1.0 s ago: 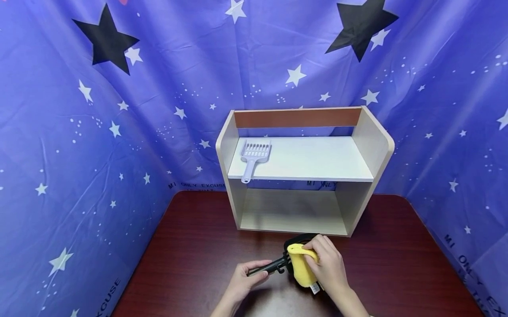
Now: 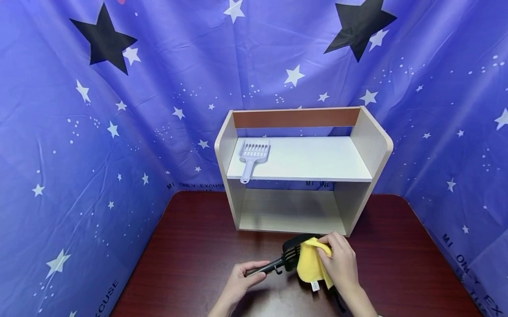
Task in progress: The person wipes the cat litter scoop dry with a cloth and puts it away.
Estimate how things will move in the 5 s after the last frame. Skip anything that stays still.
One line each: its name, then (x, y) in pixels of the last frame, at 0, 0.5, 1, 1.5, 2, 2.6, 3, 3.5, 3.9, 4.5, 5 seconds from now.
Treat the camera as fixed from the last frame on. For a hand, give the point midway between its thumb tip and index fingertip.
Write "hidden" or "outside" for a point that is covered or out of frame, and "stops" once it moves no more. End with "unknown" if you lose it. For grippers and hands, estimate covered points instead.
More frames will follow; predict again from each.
black litter scoop: (288, 256) (286, 255) (283, 256) (278, 256) (276, 260) (282, 265) (282, 265) (282, 268) (279, 267) stops
yellow cloth: (313, 263) (317, 261) (320, 260) (325, 259) (329, 249) (320, 250) (308, 248) (303, 246) (302, 250) (315, 260) (318, 263)
left hand: (270, 272) (268, 271) (265, 271) (258, 270) (255, 272) (260, 274) stops
right hand: (324, 246) (329, 245) (332, 245) (338, 244) (344, 239) (326, 245) (313, 250) (298, 259) (306, 259) (320, 257) (320, 256)

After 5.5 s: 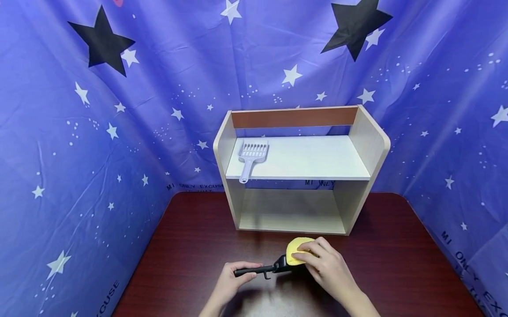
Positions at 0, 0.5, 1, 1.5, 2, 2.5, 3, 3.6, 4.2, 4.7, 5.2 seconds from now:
yellow cloth: (299, 249) (304, 250) (318, 260) (322, 264) (302, 259) (301, 257) (310, 260) (321, 266) (327, 270) (313, 262) (302, 260)
right hand: (302, 258) (310, 259) (323, 255) (320, 252) (304, 261) (306, 262) (310, 261) (319, 261) (325, 258) (312, 260) (307, 263)

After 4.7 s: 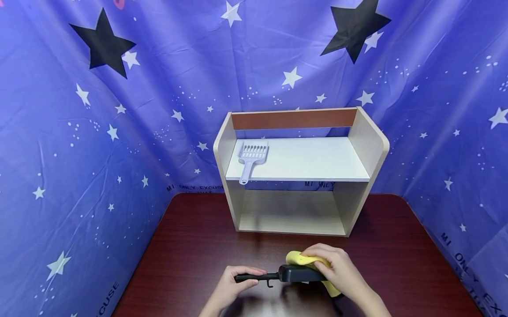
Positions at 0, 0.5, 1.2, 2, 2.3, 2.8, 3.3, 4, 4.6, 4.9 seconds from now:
black litter scoop: (285, 274) (284, 273) (280, 267) (273, 262) (273, 261) (276, 261) (279, 267) (264, 234) (281, 242) (282, 244)
yellow cloth: (313, 263) (302, 261) (317, 265) (326, 271) (328, 272) (328, 273) (328, 273) (316, 274) (308, 271) (311, 270)
left hand: (264, 280) (263, 279) (259, 276) (252, 271) (251, 271) (253, 271) (257, 276) (249, 258) (266, 265) (268, 267)
right hand: (311, 261) (307, 265) (317, 263) (324, 263) (326, 263) (325, 260) (326, 257) (317, 259) (309, 260) (315, 256)

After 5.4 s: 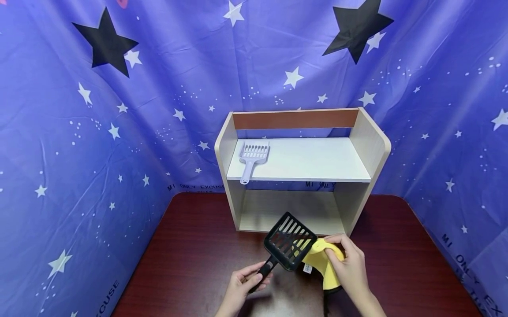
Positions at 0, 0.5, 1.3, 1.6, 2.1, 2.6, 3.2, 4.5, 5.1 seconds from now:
yellow cloth: (324, 262) (311, 272) (307, 273) (310, 271) (317, 265) (320, 261) (315, 268) (311, 271) (322, 262)
right hand: (329, 246) (317, 259) (313, 261) (314, 257) (322, 251) (328, 246) (321, 254) (314, 258) (327, 248)

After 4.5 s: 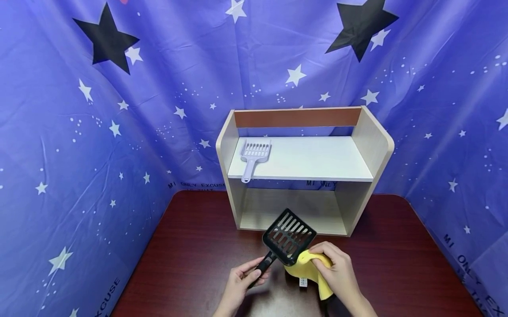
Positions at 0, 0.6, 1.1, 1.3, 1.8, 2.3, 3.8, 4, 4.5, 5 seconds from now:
black litter scoop: (281, 245) (282, 248) (281, 248) (278, 243) (277, 237) (281, 241) (277, 245) (276, 244) (274, 237) (274, 225)
yellow cloth: (312, 270) (323, 261) (324, 261) (321, 262) (307, 272) (303, 274) (318, 265) (320, 263) (326, 263) (330, 267)
left hand: (265, 267) (265, 270) (263, 269) (261, 265) (261, 260) (265, 263) (260, 266) (258, 265) (256, 257) (257, 246)
right hand: (315, 258) (328, 248) (331, 246) (328, 247) (310, 254) (305, 255) (324, 245) (327, 244) (334, 245) (339, 249)

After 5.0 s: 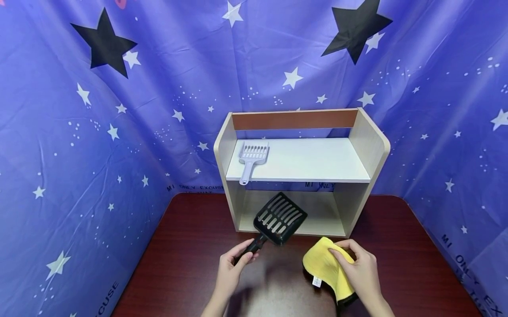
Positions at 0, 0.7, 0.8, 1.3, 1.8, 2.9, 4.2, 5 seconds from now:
black litter scoop: (272, 227) (275, 212) (276, 210) (279, 196) (282, 181) (285, 161) stops
yellow cloth: (329, 269) (332, 271) (332, 272) (333, 273) (334, 275) (336, 276) (353, 277) (360, 281)
left hand: (255, 248) (260, 235) (260, 232) (264, 221) (269, 205) (281, 182) (291, 182) (286, 189)
right hand: (337, 250) (340, 253) (341, 253) (342, 255) (343, 256) (346, 258) (372, 257) (389, 266)

